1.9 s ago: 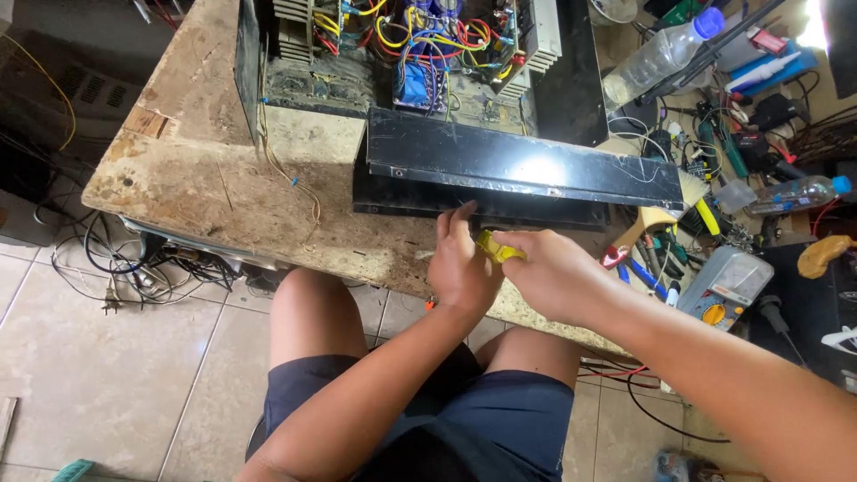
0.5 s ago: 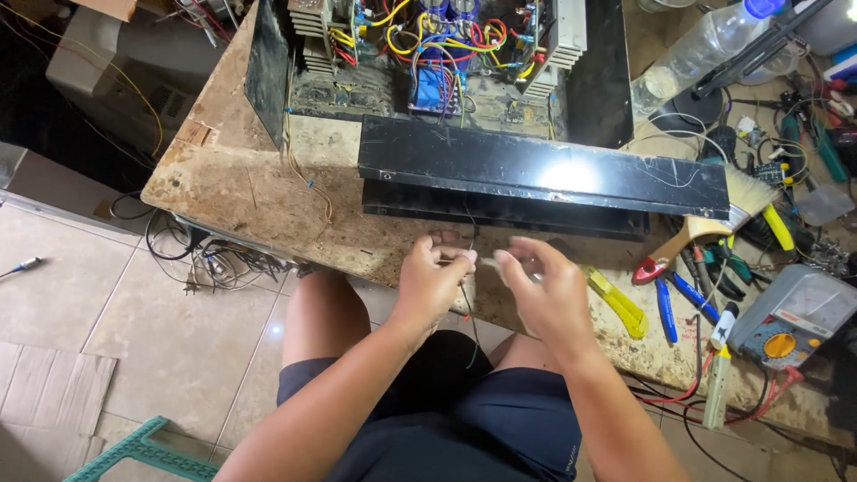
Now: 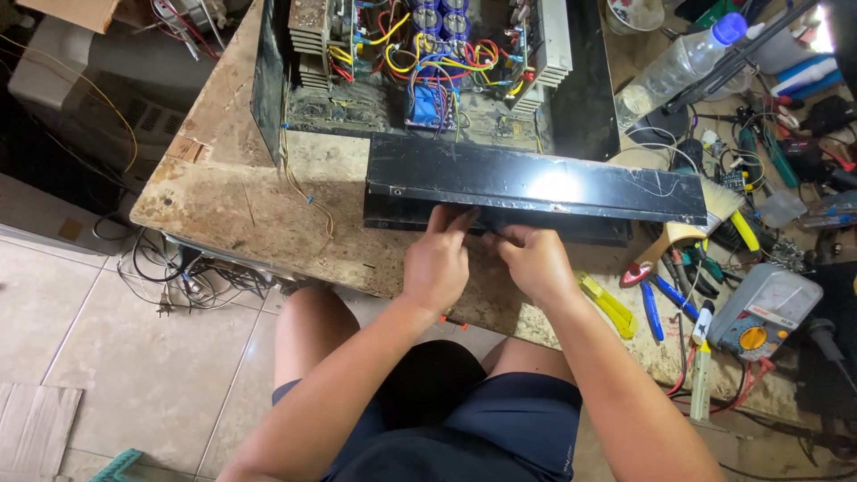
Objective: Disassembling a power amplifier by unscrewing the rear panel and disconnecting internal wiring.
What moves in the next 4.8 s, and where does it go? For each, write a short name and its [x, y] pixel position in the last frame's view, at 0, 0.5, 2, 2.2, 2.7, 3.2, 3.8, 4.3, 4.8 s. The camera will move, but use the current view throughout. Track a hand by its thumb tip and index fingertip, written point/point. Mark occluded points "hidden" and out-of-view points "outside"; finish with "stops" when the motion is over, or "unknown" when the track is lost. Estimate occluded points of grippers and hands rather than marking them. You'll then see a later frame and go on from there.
black electrical tape roll: hidden hidden [544, 278] [544, 278] [507, 298] [437, 315] [427, 299] [441, 300] [449, 304]
thin black twisted wire: [481, 230] [481, 226] [496, 297] [477, 323] [437, 307] [420, 285] [420, 278] [436, 285] [449, 284]
left hand: [459, 247]/[475, 215] [474, 225]/[473, 229] [483, 276]/[483, 262] [484, 318]/[469, 304] [434, 323]/[427, 314] [412, 304]/[414, 287] [412, 297]/[410, 268] [439, 313]/[435, 282] [448, 319]/[442, 276]
right hand: [491, 244]/[488, 240] [500, 236]/[496, 229] [537, 336]/[523, 318] [496, 370]/[485, 352] [509, 326]/[509, 303] [451, 337]/[443, 308] [442, 319]/[437, 293] [451, 308]/[465, 298] [467, 302]/[469, 300]

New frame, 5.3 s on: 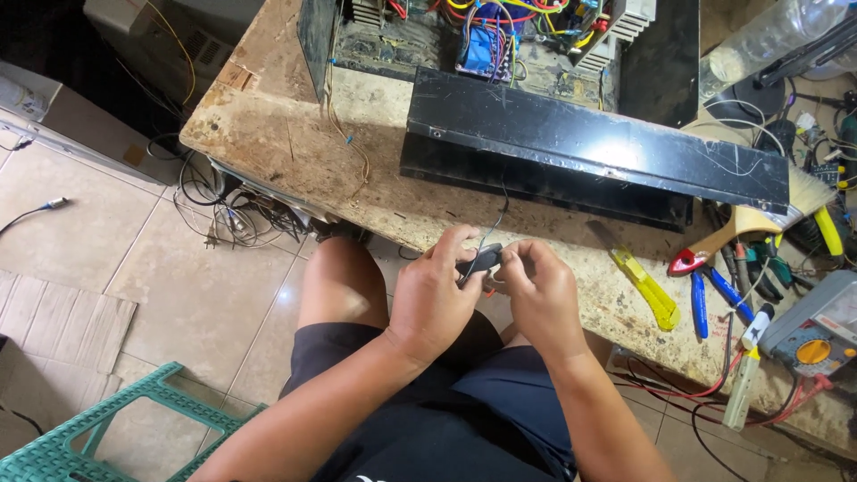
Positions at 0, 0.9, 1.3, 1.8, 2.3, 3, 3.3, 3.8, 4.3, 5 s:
black electrical tape roll: [479, 261] [447, 270] [451, 271] [451, 265] [431, 215] [423, 221] [433, 213] [477, 256] [534, 281] [552, 275]
thin black twisted wire: [481, 240] [441, 240] [446, 241] [459, 237] [439, 230] [442, 240] [443, 245] [445, 252] [520, 244] [545, 234]
left hand: [476, 278]/[472, 236] [415, 259]/[415, 229] [436, 262]/[433, 245] [435, 251]/[439, 242] [422, 231]/[417, 217] [437, 248]/[442, 244] [433, 252]/[442, 246] [444, 269]/[427, 245] [520, 251]/[519, 258] [553, 246]/[541, 255]
right hand: [503, 257]/[497, 260] [445, 281]/[454, 261] [443, 285]/[451, 261] [465, 262]/[461, 231] [457, 228]/[455, 232] [430, 220]/[434, 230] [444, 208]/[442, 216] [489, 266]/[476, 241] [552, 291]/[537, 300] [593, 277]/[587, 255]

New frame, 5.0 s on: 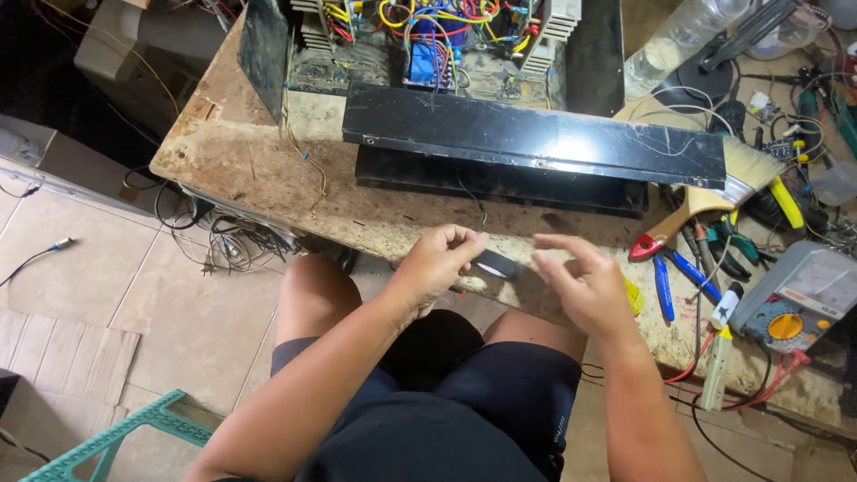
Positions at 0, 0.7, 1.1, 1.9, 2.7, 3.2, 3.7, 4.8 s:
yellow utility knife: [632, 295] [587, 258] [585, 262] [572, 240] [570, 234] [519, 259] [788, 335] [824, 348]
black electrical tape roll: [493, 264] [494, 261] [497, 254] [497, 251] [500, 243] [486, 237] [770, 302] hidden
thin black twisted wire: [482, 225] [506, 224] [513, 220] [518, 209] [520, 202] [492, 197] [458, 247] [447, 269]
left hand: [488, 235]/[483, 246] [503, 279]/[501, 234] [501, 271]/[507, 228] [502, 254]/[513, 213] [498, 249]/[512, 203] [502, 263]/[488, 195] [439, 258]/[438, 251] [460, 288]/[456, 295]
right hand: [534, 263]/[529, 243] [590, 267]/[576, 262] [560, 269]/[545, 263] [542, 247]/[531, 242] [541, 236]/[531, 233] [492, 277]/[500, 250] [755, 329]/[796, 314] [847, 330]/outside

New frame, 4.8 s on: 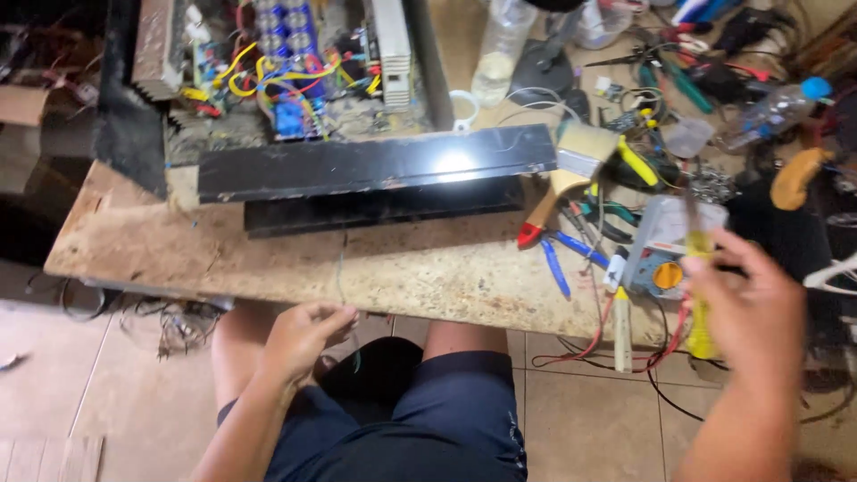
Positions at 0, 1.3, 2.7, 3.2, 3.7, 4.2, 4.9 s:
yellow utility knife: [699, 284] [617, 259] stops
thin black twisted wire: [341, 295] [379, 277] [416, 245] [436, 277] [435, 274] [403, 276] [380, 275]
left hand: [357, 309]/[357, 317] [354, 274]/[358, 267] [374, 234]/[374, 225] [440, 282]/[443, 275] [434, 277]/[434, 275] [429, 285]/[432, 278] [209, 224]/[183, 207]
right hand: [704, 263]/[728, 228] [421, 326]/[416, 316] [460, 261]/[457, 251] [457, 283]/[451, 274] [457, 275]/[455, 269] [467, 282]/[458, 282] [468, 349]/[507, 284]

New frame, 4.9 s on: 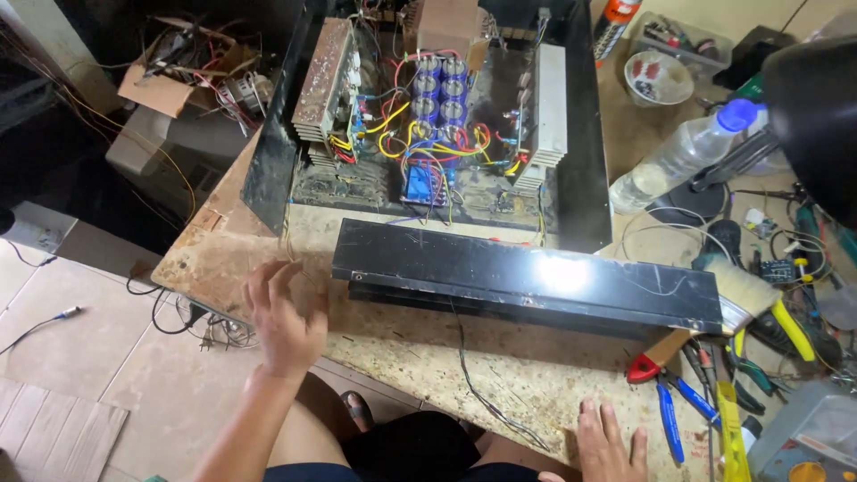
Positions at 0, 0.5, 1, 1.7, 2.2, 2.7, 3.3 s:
tan wire pair with blue tape: [292, 252] [292, 252] [292, 252] [292, 252] [292, 252] [318, 258] [324, 253]
left hand: [315, 285]/[299, 267] [359, 182]/[365, 180] [459, 182]/[463, 178] [459, 178]/[466, 181] [259, 251]/[272, 245] [297, 266]/[298, 257] [294, 273]/[308, 256]
right hand: [530, 472]/[585, 406] [559, 431]/[580, 395] [552, 432]/[570, 399] [550, 436]/[572, 394] unknown

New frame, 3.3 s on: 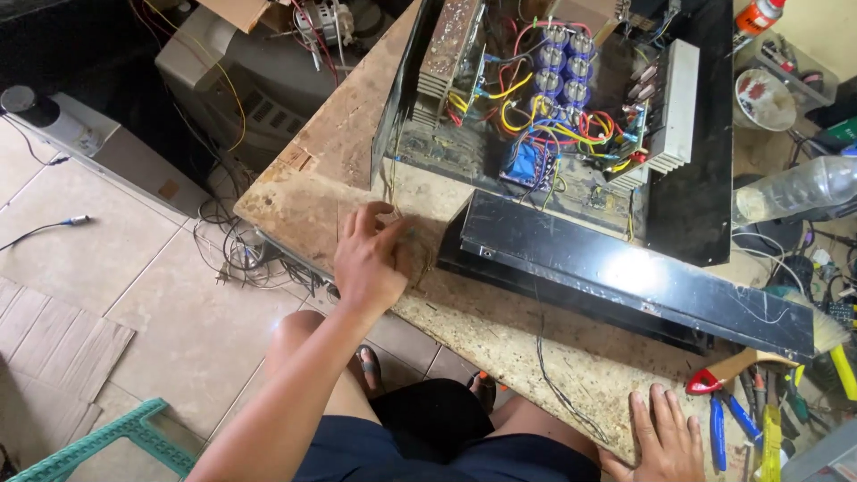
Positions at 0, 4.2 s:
tan wire pair with blue tape: [395, 214] [330, 197]
left hand: [400, 235]/[413, 220] [363, 218]/[368, 210]

